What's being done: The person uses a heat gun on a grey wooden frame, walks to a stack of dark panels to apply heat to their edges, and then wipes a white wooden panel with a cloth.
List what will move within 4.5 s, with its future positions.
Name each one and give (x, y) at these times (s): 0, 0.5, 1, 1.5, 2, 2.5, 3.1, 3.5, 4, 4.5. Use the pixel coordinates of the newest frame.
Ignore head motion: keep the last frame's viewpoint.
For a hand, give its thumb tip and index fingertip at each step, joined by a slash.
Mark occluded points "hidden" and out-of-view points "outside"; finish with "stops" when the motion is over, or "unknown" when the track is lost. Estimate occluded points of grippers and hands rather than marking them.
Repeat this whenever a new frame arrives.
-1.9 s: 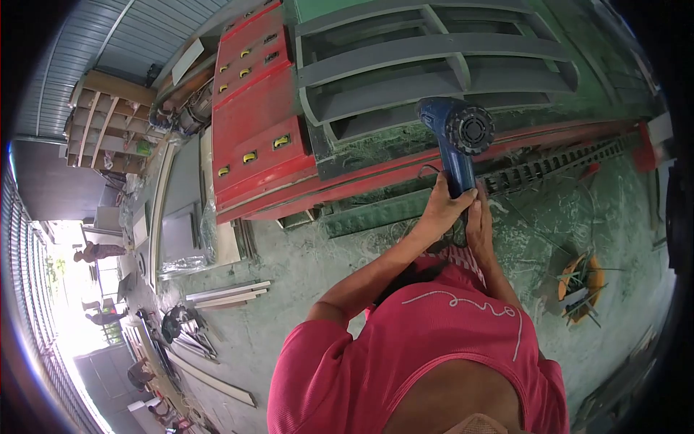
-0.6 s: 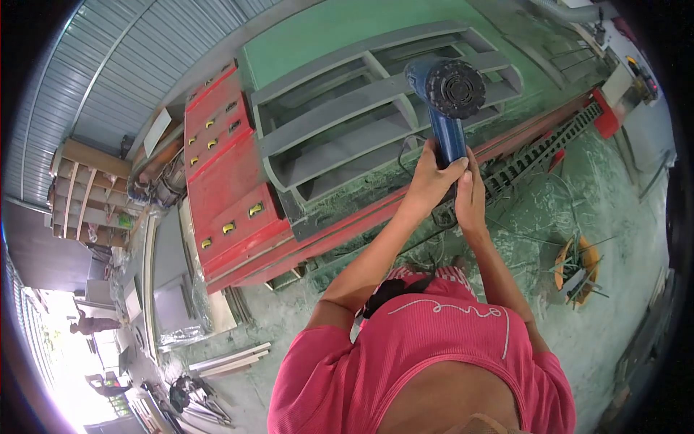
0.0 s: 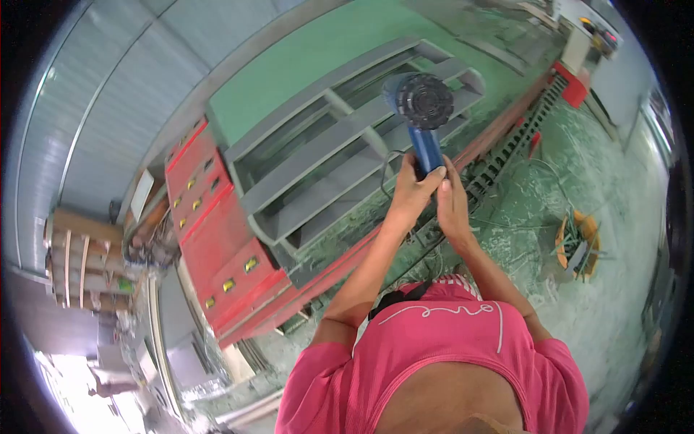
blue corded heat gun: (419, 113) (477, 122) (519, 213) (593, 382) hidden hidden hidden hidden hidden hidden
left hand: (439, 170)/(426, 155) (485, 176)/(478, 154) (517, 260)/(507, 235) (563, 408)/(573, 390) outside/(585, 430) unknown
right hand: (445, 180)/(444, 156) (488, 188)/(495, 163) (515, 260)/(516, 236) (575, 402)/(582, 386) outside unknown

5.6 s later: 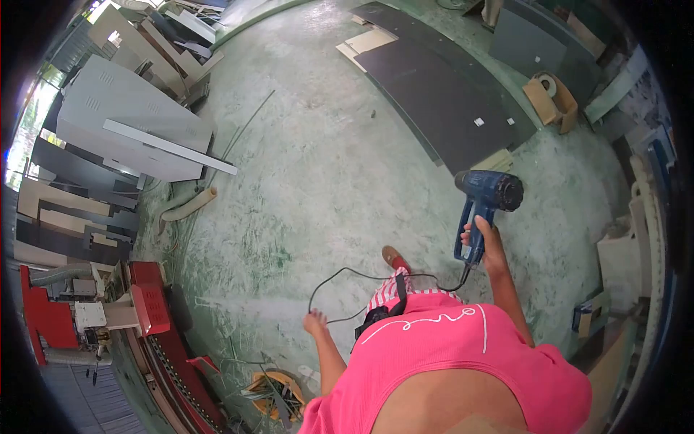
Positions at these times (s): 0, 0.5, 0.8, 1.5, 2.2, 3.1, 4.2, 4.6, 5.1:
blue corded heat gun: (485, 199) (430, 101) (423, 91) (454, 95) (432, 67) (454, 89) (486, 78) (464, 49) (435, 32)
left hand: (308, 313)/(312, 310) (162, 339)/(156, 331) (127, 317)/(117, 312) (288, 16)/(302, 18) (365, 97)/(369, 93) (432, 100)/(432, 111) (458, 93)/(455, 97) (448, 78)/(447, 82) (421, 65)/(419, 67)
right hand: (479, 218)/(471, 226) (427, 115)/(423, 123) (418, 104)/(416, 114) (446, 98)/(441, 108) (424, 68)/(424, 76) (446, 87)/(444, 93) (477, 77)/(478, 82) (456, 49)/(458, 55) (428, 34)/(431, 39)

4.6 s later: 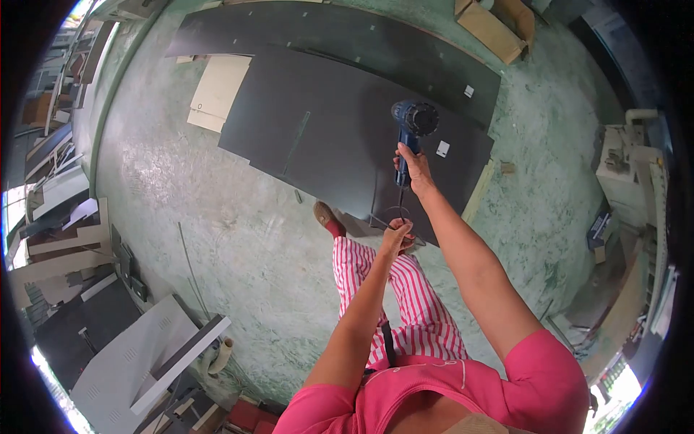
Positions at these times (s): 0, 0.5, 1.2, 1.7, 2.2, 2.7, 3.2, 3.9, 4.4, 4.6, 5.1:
blue corded heat gun: (412, 125) (317, 88) (241, 58) (237, 59) (230, 76) (243, 80) (317, 65) (396, 88) (450, 121) (455, 122) (485, 142)
left hand: (410, 223)/(408, 222) (344, 207)/(343, 210) (289, 176)/(293, 176) (279, 187)/(286, 187) (279, 199)/(286, 199) (283, 200)/(288, 202) (284, 204)/(286, 205) (309, 213)/(312, 215) (331, 230)/(332, 232) (339, 227)/(340, 229) (347, 238)/(348, 239)
right hand: (400, 145)/(403, 146) (308, 108)/(319, 111) (241, 70)/(248, 73) (236, 71)/(244, 72) (230, 87)/(238, 89) (240, 93)/(250, 93) (308, 76)/(314, 80) (384, 98)/(387, 105) (438, 126)/(437, 131) (444, 128)/(443, 134) (472, 145)/(472, 150)

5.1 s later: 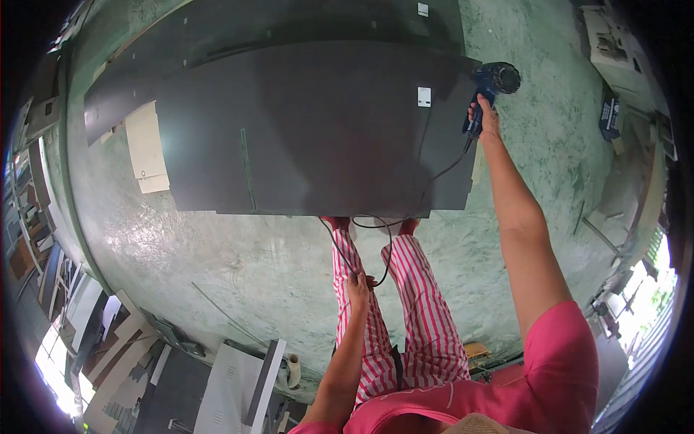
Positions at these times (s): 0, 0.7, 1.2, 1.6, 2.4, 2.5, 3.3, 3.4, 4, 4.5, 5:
blue corded heat gun: (492, 85) (499, 119) (450, 158) (418, 160) (223, 157) (224, 154) (452, 342) (481, 348) (529, 387) (526, 412) (586, 407)
left hand: (361, 272)/(362, 271) (368, 271)/(369, 268) (361, 274)/(363, 270) (349, 278)/(351, 275) (304, 280)/(310, 277) (303, 281)/(309, 278) (350, 341)/(356, 339) (369, 349)/(376, 346) (477, 401)/(473, 392) (471, 406)/(472, 400) (554, 349)/(565, 341)
right hand: (477, 95)/(477, 100) (484, 129)/(482, 133) (435, 179)/(436, 180) (404, 184)/(410, 184) (227, 186)/(241, 178) (230, 185)/(243, 181) (438, 376)/(432, 362) (461, 380)/(451, 368) (504, 409)/(491, 400) (504, 430)/(498, 419) (570, 418)/(572, 405)

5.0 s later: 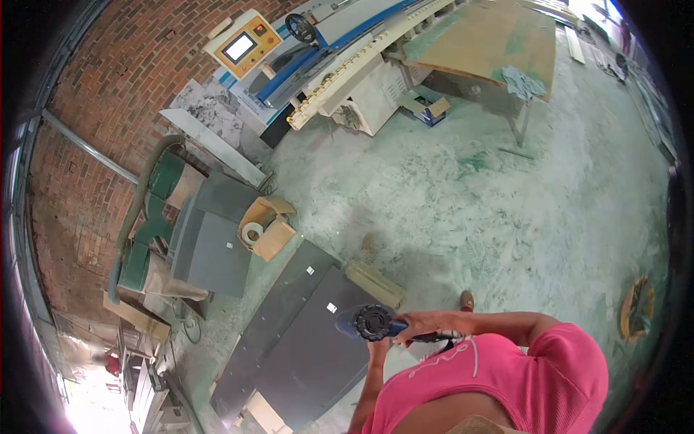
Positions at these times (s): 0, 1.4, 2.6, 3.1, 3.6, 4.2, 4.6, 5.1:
blue corded heat gun: (369, 323) (514, 70) (448, 2) outside hidden hidden hidden hidden
left hand: (388, 328)/(378, 319) (481, 89)/(485, 92) (440, 31)/(440, 35) (426, 84)/(429, 87) (453, 76)/(457, 80) (463, 65)/(465, 69) (466, 67)/(468, 71) (477, 87)/(480, 91)
right hand: (398, 341)/(393, 334) (517, 76)/(518, 81) (451, 5)/(453, 7) (402, 7)/(400, 7) (400, 22)/(395, 23) (424, 37)/(420, 39) unknown

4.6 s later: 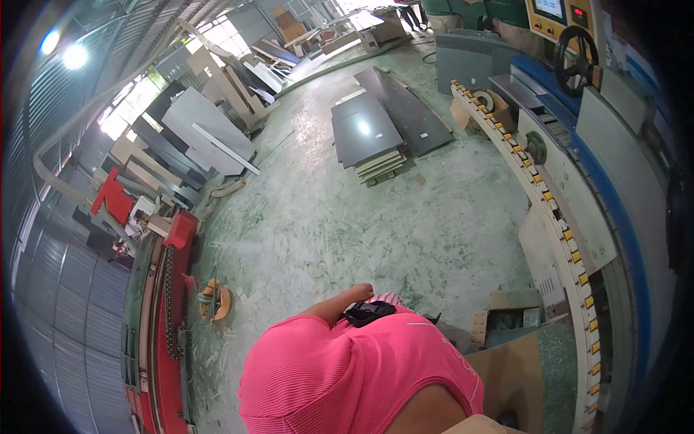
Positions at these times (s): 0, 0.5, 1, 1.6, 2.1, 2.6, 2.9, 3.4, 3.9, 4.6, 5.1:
left hand: (374, 296)/(371, 294) (357, 287)/(356, 289) (290, 173)/(291, 175) (225, 105)/(226, 108) (223, 124)/(223, 126) (229, 117)/(228, 120) (238, 117)/(237, 119) (248, 117)/(248, 119) (251, 108)/(252, 110) (246, 72)/(246, 73) (258, 70)/(258, 70)

